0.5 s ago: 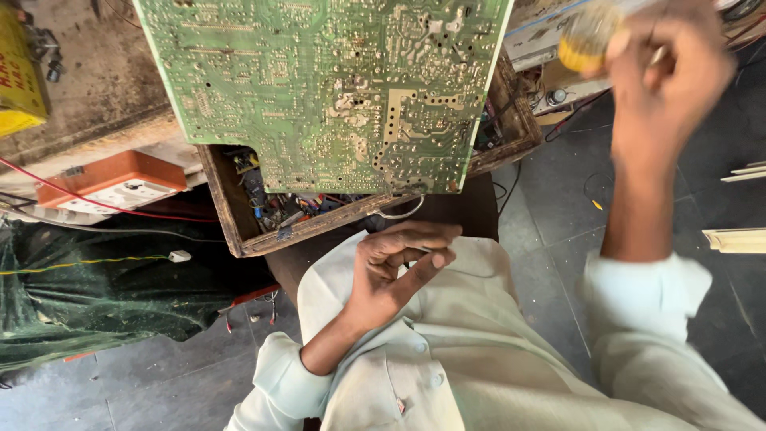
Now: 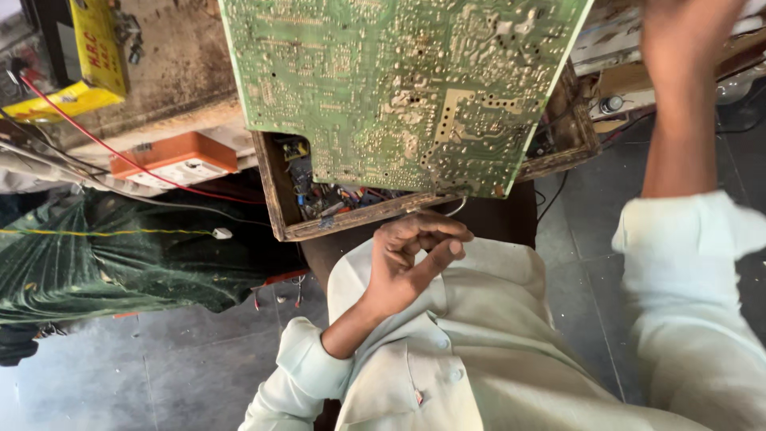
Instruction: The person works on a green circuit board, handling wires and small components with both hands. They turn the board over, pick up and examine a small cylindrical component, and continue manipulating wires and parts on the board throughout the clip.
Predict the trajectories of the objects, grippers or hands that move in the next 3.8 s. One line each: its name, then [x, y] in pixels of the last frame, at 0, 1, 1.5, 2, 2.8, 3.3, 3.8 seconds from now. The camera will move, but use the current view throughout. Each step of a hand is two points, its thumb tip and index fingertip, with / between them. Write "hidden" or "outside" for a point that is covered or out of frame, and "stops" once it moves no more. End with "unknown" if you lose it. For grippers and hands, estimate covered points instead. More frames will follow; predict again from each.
small dark cylindrical component with wire leads: hidden [439, 247] [444, 242] [450, 235] [421, 215] [418, 215] [425, 220]
left hand: [456, 248]/[459, 231] [472, 230]/[472, 230] [475, 231]/[474, 231] [484, 222]/[479, 222] [450, 203]/[448, 198] [449, 200]/[447, 196] [460, 203]/[458, 201]
right hand: [656, 2]/[657, 2] [492, 227]/[495, 218] [493, 230]/[497, 219] [503, 222]/[508, 212] unknown

